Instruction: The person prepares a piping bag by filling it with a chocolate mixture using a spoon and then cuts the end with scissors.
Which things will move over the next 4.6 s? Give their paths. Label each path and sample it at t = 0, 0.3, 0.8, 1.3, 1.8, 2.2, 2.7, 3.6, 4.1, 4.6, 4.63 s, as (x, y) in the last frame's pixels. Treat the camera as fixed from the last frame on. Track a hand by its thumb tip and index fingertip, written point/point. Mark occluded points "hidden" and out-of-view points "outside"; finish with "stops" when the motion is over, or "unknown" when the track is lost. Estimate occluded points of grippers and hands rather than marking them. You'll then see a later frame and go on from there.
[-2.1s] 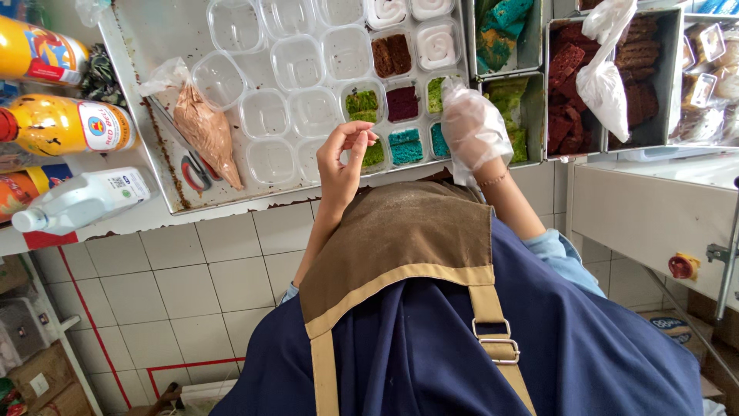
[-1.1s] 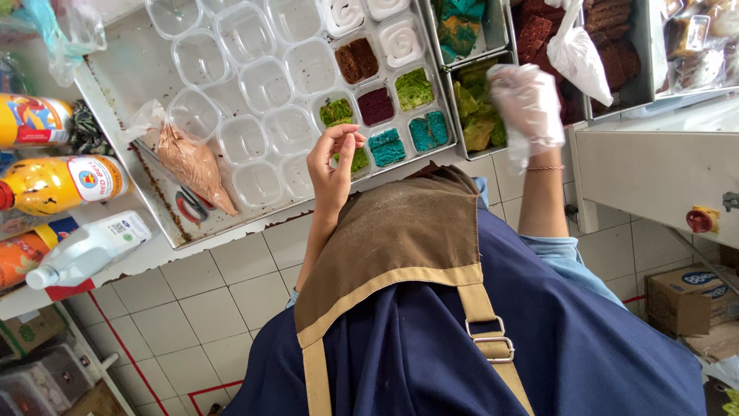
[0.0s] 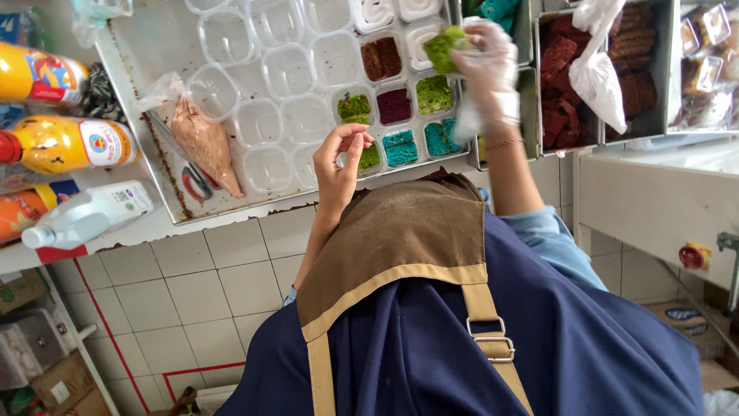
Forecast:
green cake piece: (445, 49) (420, 40) (419, 45) stops
white cream piping bag: (596, 77) (596, 77) (596, 77) (596, 77) (596, 77) (596, 77) (596, 77) (596, 77) (599, 63) (641, 57) (645, 54)
left hand: (360, 137)/(364, 129) (344, 141)/(350, 133) (347, 140)/(352, 134) (345, 141)/(350, 135) (350, 140)/(355, 133) (357, 140)/(362, 133) (358, 135)/(363, 129) (399, 103)/(403, 97) (407, 99)/(410, 94) (415, 112)/(419, 107) (415, 113)/(419, 108)
right hand: (454, 51)/(465, 24) (430, 31)/(438, 18) (426, 41)/(430, 26) (457, 28)/(458, 28) (433, 56)/(433, 53) (421, 58)/(424, 47) (458, 51)/(458, 39) outside (604, 56)/(621, 31) (627, 63)/(653, 47) (638, 59)/(662, 42)

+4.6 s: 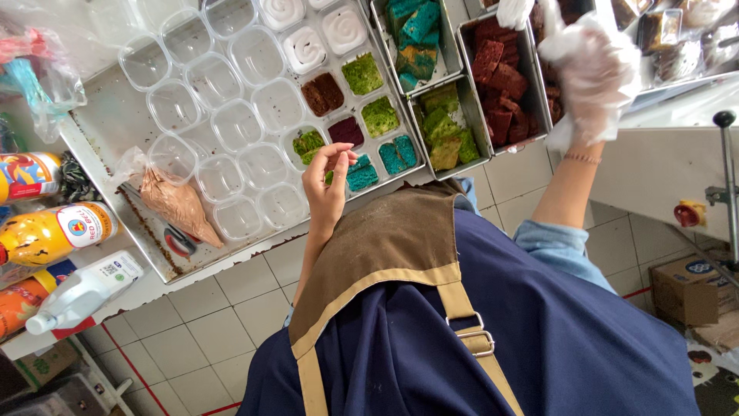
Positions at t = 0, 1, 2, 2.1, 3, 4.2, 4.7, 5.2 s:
red velvet cake piece: hidden (536, 101) (519, 101) hidden hidden (409, 56) (320, 24) (325, 40)
left hand: (344, 154)/(349, 149) (348, 160)/(352, 154) (350, 159)/(354, 153) (349, 159)/(353, 153) (346, 161)/(351, 154) (327, 169)/(330, 162) (289, 179)/(293, 172) (288, 178)/(291, 170)
right hand: (557, 54)/(576, 34) (536, 114)/(544, 90) (511, 105)/(518, 104) (500, 123)/(503, 118) (515, 100)/(519, 91) (424, 60)/(424, 36) (325, 18)/(318, 17) (332, 28)/(321, 30)

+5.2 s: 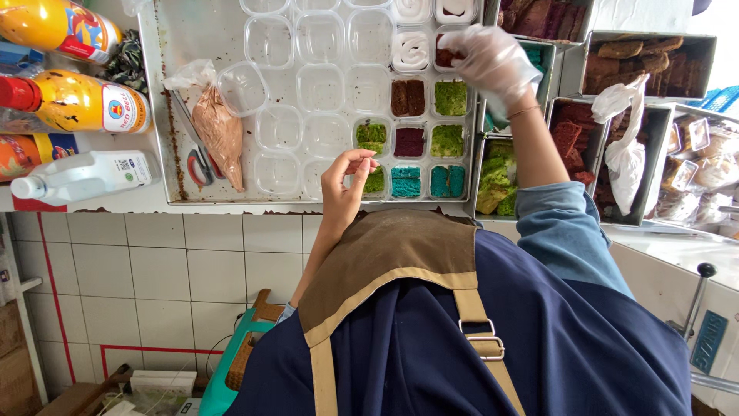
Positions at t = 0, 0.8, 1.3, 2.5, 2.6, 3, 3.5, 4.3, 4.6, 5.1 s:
red velvet cake piece: hidden hidden hidden hidden hidden hidden hidden (601, 192) (585, 191) hidden
left hand: (367, 160)/(372, 154) (368, 164)/(373, 157) (367, 163)/(371, 156) (375, 162)/(381, 157) (377, 163)/(382, 158) (393, 167)/(397, 162) (412, 167)/(416, 162) (419, 168)/(424, 165) (425, 171)/(430, 168) (435, 175)/(439, 171)
right hand: (460, 48)/(448, 45) (463, 25)/(467, 28) (456, 29)/(461, 25) (475, 62)/(479, 53) (461, 58)/(467, 52) (456, 65)/(459, 60) (564, 136)/(585, 137) (609, 190)/(621, 175) (577, 191)/(574, 190) (555, 194)/(556, 195)

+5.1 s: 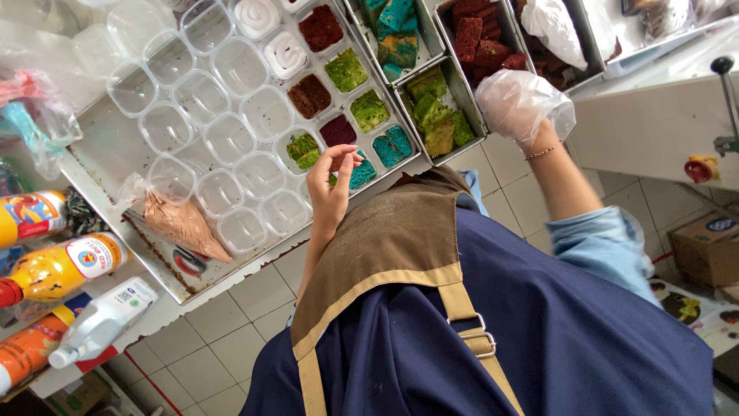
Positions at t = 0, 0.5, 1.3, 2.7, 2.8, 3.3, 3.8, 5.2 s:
red velvet cake piece: hidden hidden hidden hidden hidden (502, 66) outside outside
left hand: (349, 155)/(352, 149) (343, 164)/(346, 157) (349, 163)/(354, 156) (355, 165)/(359, 158) (353, 164)/(357, 158) (341, 171)/(346, 163) (288, 196)/(292, 188) (276, 181)/(279, 172)
right hand: (497, 95)/(500, 94) (492, 55)/(500, 61) (493, 111)/(486, 106) (520, 102)/(523, 104) (522, 104)/(524, 104) (499, 83)/(494, 74) outside (278, 2)/outside

